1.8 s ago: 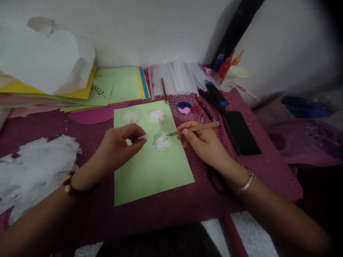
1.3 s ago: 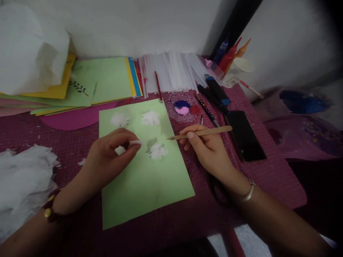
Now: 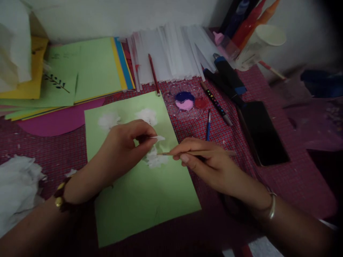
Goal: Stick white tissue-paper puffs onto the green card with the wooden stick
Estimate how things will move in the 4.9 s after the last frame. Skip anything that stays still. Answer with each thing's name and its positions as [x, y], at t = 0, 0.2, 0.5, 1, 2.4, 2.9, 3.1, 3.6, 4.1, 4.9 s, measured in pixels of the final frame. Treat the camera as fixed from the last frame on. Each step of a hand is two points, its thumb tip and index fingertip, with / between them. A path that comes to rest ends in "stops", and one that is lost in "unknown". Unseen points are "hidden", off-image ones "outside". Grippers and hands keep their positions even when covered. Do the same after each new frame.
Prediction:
wooden stick: [196, 153] [191, 164] [186, 165] [185, 166] [209, 165] [196, 164] [190, 164] [196, 160] [190, 162] [201, 168]
small white tissue piece: [158, 138] [158, 140] [156, 140] [144, 156] [161, 169] [154, 190] [152, 189] [155, 186] [155, 185] [161, 160]
left hand: [155, 138]/[154, 144] [153, 139]/[154, 145] [152, 139]/[153, 144] [140, 158]/[137, 161] [153, 171]/[154, 175] [143, 187]/[144, 194] [141, 185]/[142, 190] [146, 182]/[146, 188] [146, 182]/[146, 187] [154, 161]/[155, 166]
right hand: [181, 156]/[170, 158] [179, 167]/[169, 168] [182, 169]/[170, 171] [174, 168]/[163, 168] [188, 166]/[182, 173] [180, 164]/[180, 177] [177, 165]/[177, 178] [181, 160]/[179, 168] [175, 162]/[173, 170] [183, 168]/[181, 180]

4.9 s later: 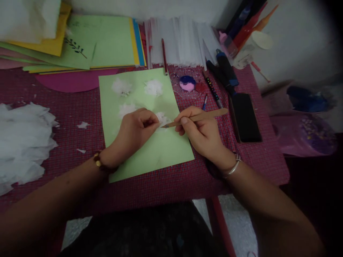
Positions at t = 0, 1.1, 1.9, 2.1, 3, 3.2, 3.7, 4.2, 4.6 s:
wooden stick: [195, 119] [193, 120] [201, 116] [203, 115] [203, 109] [202, 110] [195, 114] [195, 109] [189, 113]
small white tissue piece: hidden hidden [4, 140] outside [145, 127] [147, 126] [138, 112] [141, 115] [142, 114]
left hand: [156, 124]/[157, 129] [156, 162]/[157, 161] [5, 136]/[3, 143] outside [137, 124]/[140, 130] [140, 122]/[141, 126] [137, 114]/[131, 113] [138, 115]/[136, 115] [138, 115]/[135, 115]
right hand: [182, 117]/[178, 130] [190, 117]/[186, 124] unknown

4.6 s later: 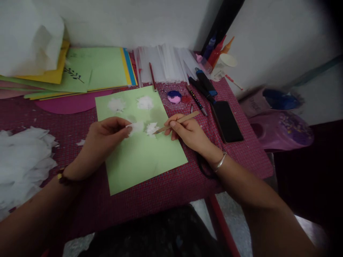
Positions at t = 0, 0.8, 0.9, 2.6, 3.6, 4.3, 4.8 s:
wooden stick: [177, 123] [191, 119] [183, 124] hidden [189, 130] [181, 126] [182, 123]
small white tissue piece: [137, 128] [159, 131] [157, 130] hidden hidden hidden hidden
small white tissue piece: hidden hidden hidden hidden hidden [146, 128] [152, 149]
left hand: [133, 129]/[131, 129] [154, 132]/[153, 135] [154, 131]/[153, 134] [22, 132]/[29, 134] unknown
right hand: [169, 121]/[167, 127] [181, 117]/[177, 124] [175, 124]/[175, 136] unknown

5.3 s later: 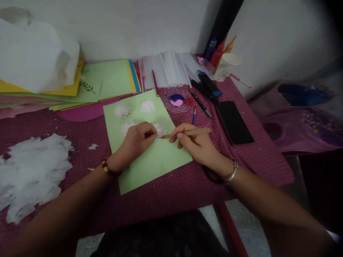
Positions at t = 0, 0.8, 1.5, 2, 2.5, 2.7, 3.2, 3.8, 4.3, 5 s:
wooden stick: [185, 133] [174, 156] [181, 143] [186, 133] [195, 119] [198, 118] [195, 130] [184, 138] [173, 143] [188, 135]
small white tissue piece: hidden hidden hidden [45, 141] [126, 147] [166, 163] [162, 134] [161, 133] hidden hidden
left hand: [154, 135]/[155, 137] [152, 130]/[153, 130] [38, 132]/[39, 143] [44, 142]/[42, 148] [123, 153]/[118, 156] [162, 158]/[164, 165] [159, 134]/[158, 137] [164, 137]/[163, 138] [178, 168]/[173, 166] [126, 171]/[126, 172]
right hand: [177, 134]/[172, 140] [169, 154]/[163, 152] unknown

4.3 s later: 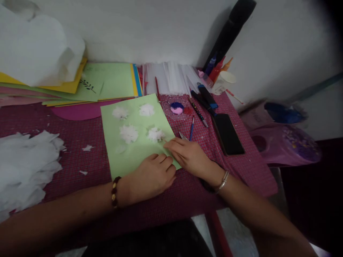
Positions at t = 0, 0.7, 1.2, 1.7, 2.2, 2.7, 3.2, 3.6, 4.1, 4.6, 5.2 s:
wooden stick: [173, 150] [188, 143] [182, 140] [180, 145] [175, 154] [176, 152] [173, 151] [176, 152] [176, 153] [184, 154] [165, 161]
small white tissue piece: hidden hidden [60, 146] [101, 146] [144, 147] [145, 145] [142, 144] [144, 144] [143, 144] [152, 146] hidden
left hand: [175, 175]/[169, 173] [123, 176]/[122, 177] [57, 138]/[49, 143] unknown
right hand: [171, 150]/[164, 149] [177, 141]/[172, 144] [171, 138]/[167, 142] [169, 146]/[166, 150] [166, 154]/[161, 160] [167, 151]/[162, 155] [163, 151]/[158, 154] [166, 151]/[162, 157] [166, 152]/[162, 155] [171, 152]/[166, 156] [160, 163]/[155, 163]

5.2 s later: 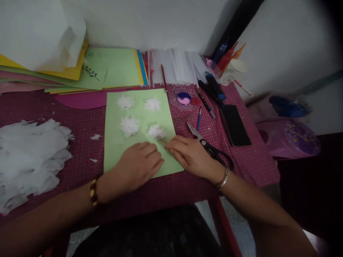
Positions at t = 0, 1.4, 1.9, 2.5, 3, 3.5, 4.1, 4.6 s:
wooden stick: [174, 149] [191, 138] [192, 138] [195, 137] [195, 134] [188, 133] [191, 131] [190, 140]
small white tissue piece: hidden hidden [50, 127] [58, 126] [132, 131] [148, 127] [162, 147] [163, 139]
left hand: [160, 156]/[157, 158] [42, 123]/[57, 120] [44, 122]/[42, 124] [59, 116]/[50, 116] [130, 138]/[127, 136] [144, 126]/[140, 125] [160, 142]/[158, 144] [161, 136]/[160, 137]
right hand: [170, 151]/[164, 151] [183, 138]/[177, 143] [182, 137]/[179, 142] [182, 136]/[178, 142] [183, 133]/[179, 139] [177, 133]/[174, 138] [182, 129]/[178, 135] [180, 139]/[176, 147]

